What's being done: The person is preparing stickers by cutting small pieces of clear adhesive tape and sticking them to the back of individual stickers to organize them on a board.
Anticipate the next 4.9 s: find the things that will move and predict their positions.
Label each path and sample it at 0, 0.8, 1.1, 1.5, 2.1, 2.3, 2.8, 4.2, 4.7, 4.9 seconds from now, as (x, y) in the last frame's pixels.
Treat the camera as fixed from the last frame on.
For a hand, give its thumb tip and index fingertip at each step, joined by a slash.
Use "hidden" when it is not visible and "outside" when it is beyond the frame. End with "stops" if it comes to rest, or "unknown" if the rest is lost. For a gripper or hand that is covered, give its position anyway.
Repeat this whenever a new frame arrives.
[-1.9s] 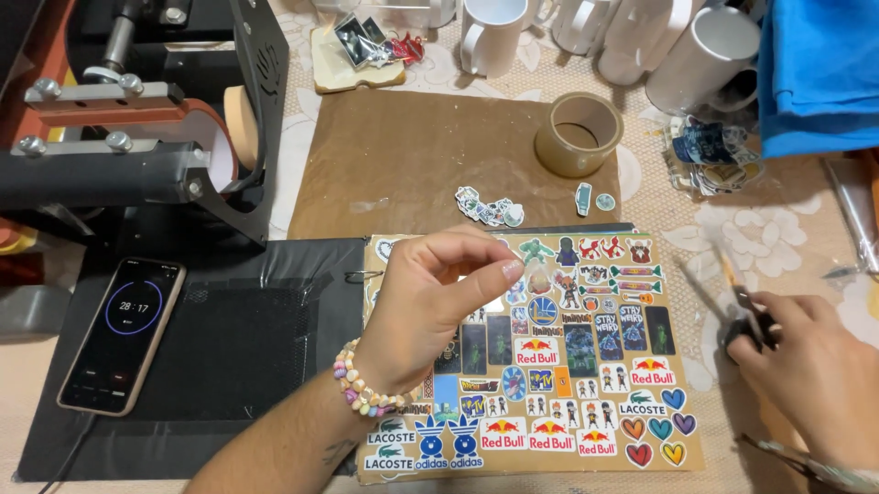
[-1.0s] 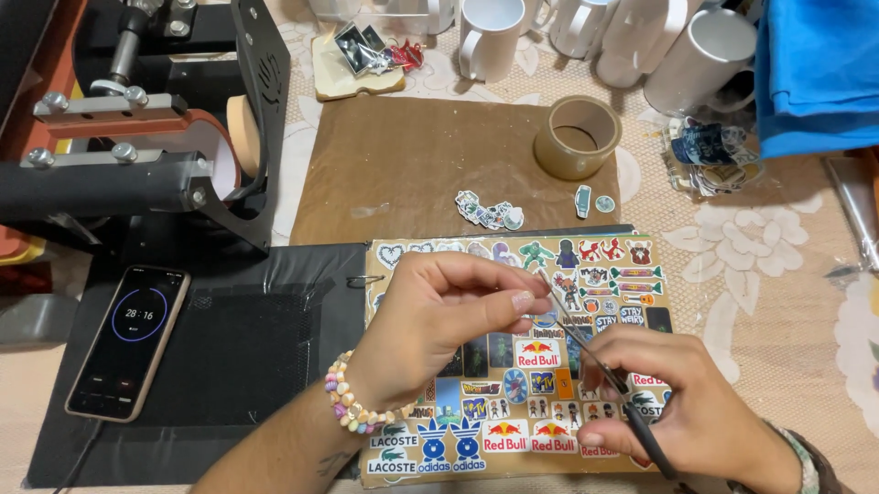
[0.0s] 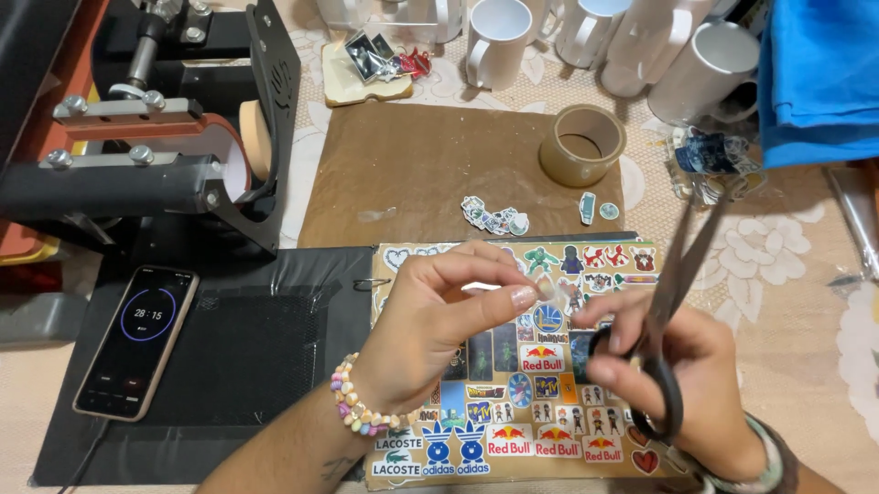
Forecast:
black-handled scissors: (657, 316) (667, 271) (647, 269) (641, 264) (663, 271) (568, 351) (545, 343) (580, 321) stops
larger piece of clear tape: (548, 291) (549, 287) (544, 279) (539, 281) (501, 249) (523, 255) (536, 274) (504, 263) (473, 150) (468, 152)
left hand: (528, 299)/(527, 285) (539, 290)/(527, 259) (524, 281)/(516, 254) (521, 277)/(512, 249) (491, 258)/(489, 251) (494, 264)/(509, 246) (507, 279)/(516, 265) (498, 278)/(493, 256) (493, 281)/(468, 169) (489, 279)/(464, 168)
right hand: (586, 362)/(616, 353) (570, 297)/(614, 308) (561, 305)/(600, 314) (556, 303)/(591, 309) (578, 305)/(601, 292) (511, 392)/(535, 364) (488, 375)/(521, 376) (585, 343)/(573, 347) (630, 319)/(619, 303) (626, 322)/(612, 300)

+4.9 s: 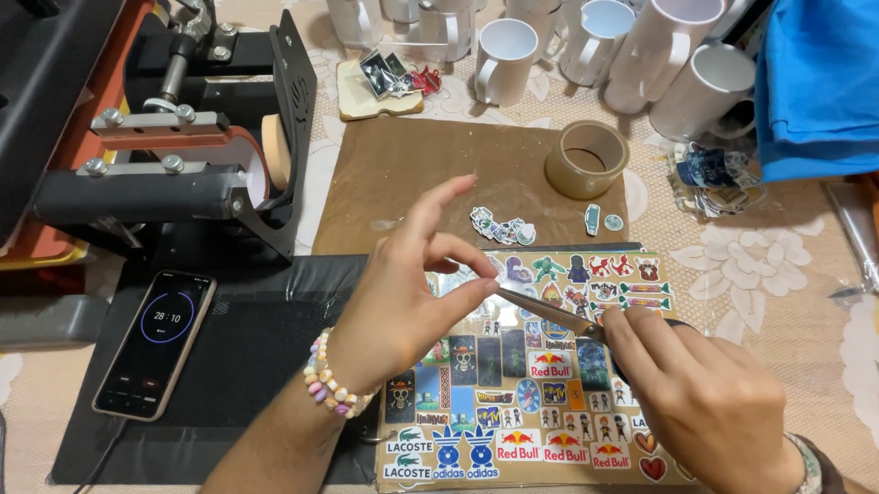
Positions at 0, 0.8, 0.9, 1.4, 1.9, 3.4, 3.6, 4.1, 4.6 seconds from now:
black-handled scissors: (585, 328) (571, 347) (558, 368) (538, 358) (538, 353) (568, 337) (681, 321) (703, 318) (731, 314)
larger piece of clear tape: (477, 166) (408, 135) (420, 149) (435, 163) (440, 164) (403, 113) (395, 112) (401, 116) (392, 114)
left hand: (495, 286)/(472, 180) (482, 259)/(415, 154) (485, 263)/(423, 165) (497, 280)/(441, 181) (498, 281)/(444, 183) (494, 279)/(404, 139) (493, 274)/(397, 136) (494, 271)/(403, 136) (491, 276)/(396, 134)
right hand: (627, 330)/(613, 309) (534, 398)/(564, 385) (515, 410)/(543, 400) (495, 405)/(523, 394) (494, 403)/(523, 392) (579, 364)/(588, 336) (673, 367)/(693, 329) (656, 299)/(651, 274) (520, 244)/(527, 231)

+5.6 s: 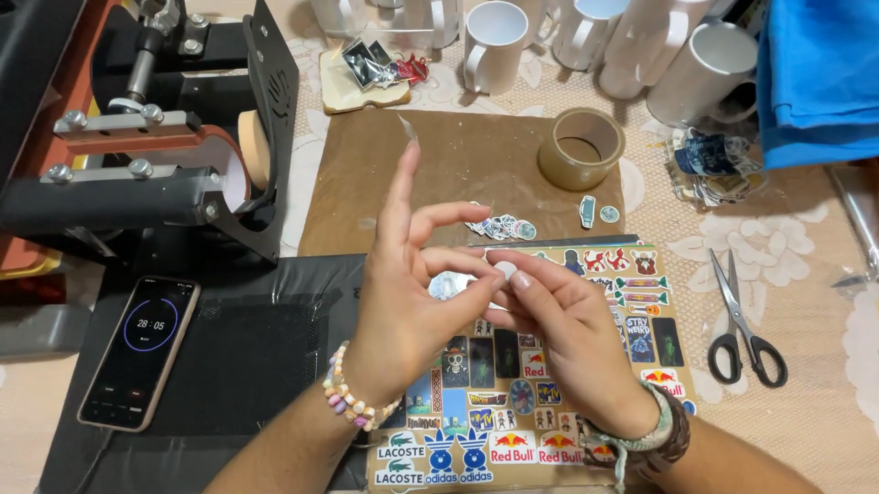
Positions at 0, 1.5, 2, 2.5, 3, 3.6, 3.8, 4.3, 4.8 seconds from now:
larger piece of clear tape: (408, 126) (401, 124) (402, 133) (424, 132) (461, 156) (454, 148) (386, 115) (415, 120) (411, 115)
small snippet of clear tape: (492, 211) (490, 221) (488, 219) (506, 224) (528, 262) (527, 257) (478, 194) (496, 225) (488, 227)
small round teal sticker: (505, 272) (499, 276) (509, 276) (633, 169) (611, 216) (606, 209) stops
left hand: (503, 279)/(411, 150) (503, 276)/(403, 155) (494, 274)/(405, 151) (501, 272)/(428, 154) (505, 289)/(462, 175) (508, 285)/(454, 165) (483, 250)/(396, 141) (497, 258)/(415, 142) (492, 258)/(414, 140)
right hand: (515, 278)/(488, 254) (508, 309)/(501, 252) (515, 294)/(504, 251) (601, 219)/(613, 187) (577, 219)/(577, 213) (531, 272)/(531, 271) (532, 244)/(530, 237) (527, 235)/(524, 185) (520, 233)/(525, 189)

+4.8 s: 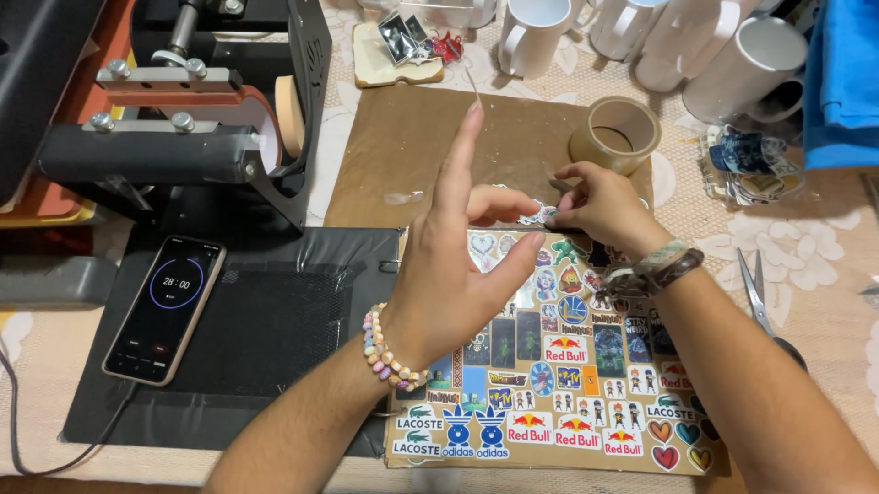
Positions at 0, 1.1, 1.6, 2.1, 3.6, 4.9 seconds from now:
black-handled scissors: (760, 313) (760, 313) (760, 313) (760, 313) hidden (777, 347)
larger piece of clear tape: (472, 88) (518, 163) (508, 157) (514, 158) (557, 224) (538, 235)
small snippet of clear tape: (540, 209) (550, 246) (549, 239) hidden hidden hidden
small white-backed teal sticker: (548, 215) (562, 251) (558, 241) (562, 248) (651, 202) (652, 205)
left hand: (539, 241)/(472, 114) (546, 250)/(509, 182) (545, 244)/(502, 171) (553, 253)/(508, 172) (554, 260)/(546, 213) (528, 236)/(531, 230)
right hand: (548, 224)/(555, 180) (560, 276)/(576, 269) (556, 255)/(551, 255) (558, 253)/(553, 253) (646, 204)/(647, 196) (777, 387)/(808, 344)

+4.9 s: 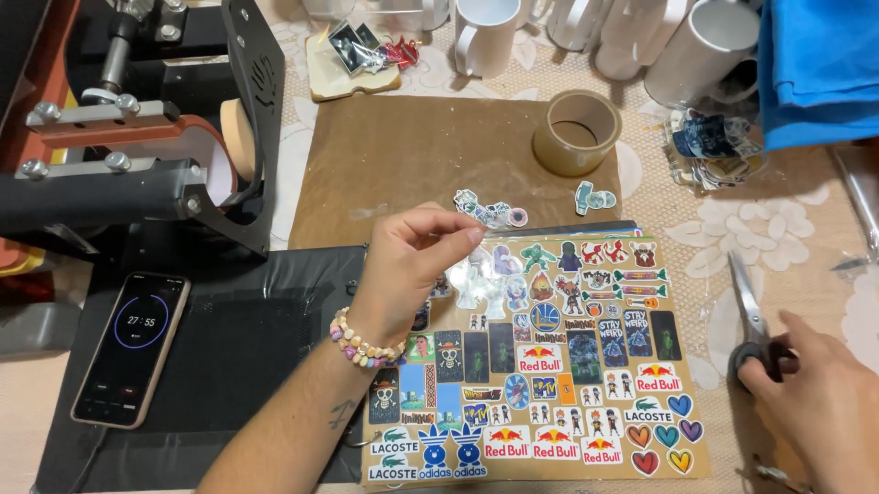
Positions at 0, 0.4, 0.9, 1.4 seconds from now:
black-handled scissors: (753, 322) (654, 301) (577, 255) (524, 339)
larger piece of clear tape: (490, 235) (510, 258) (498, 263) (504, 275)
left hand: (480, 237)/(483, 231) (500, 263)/(500, 262) (484, 272)/(485, 262) (490, 279)/(501, 269)
right hand: (754, 363)/(781, 318) (614, 335)/(622, 288) (522, 302)/(544, 282) (478, 382)/(504, 367)

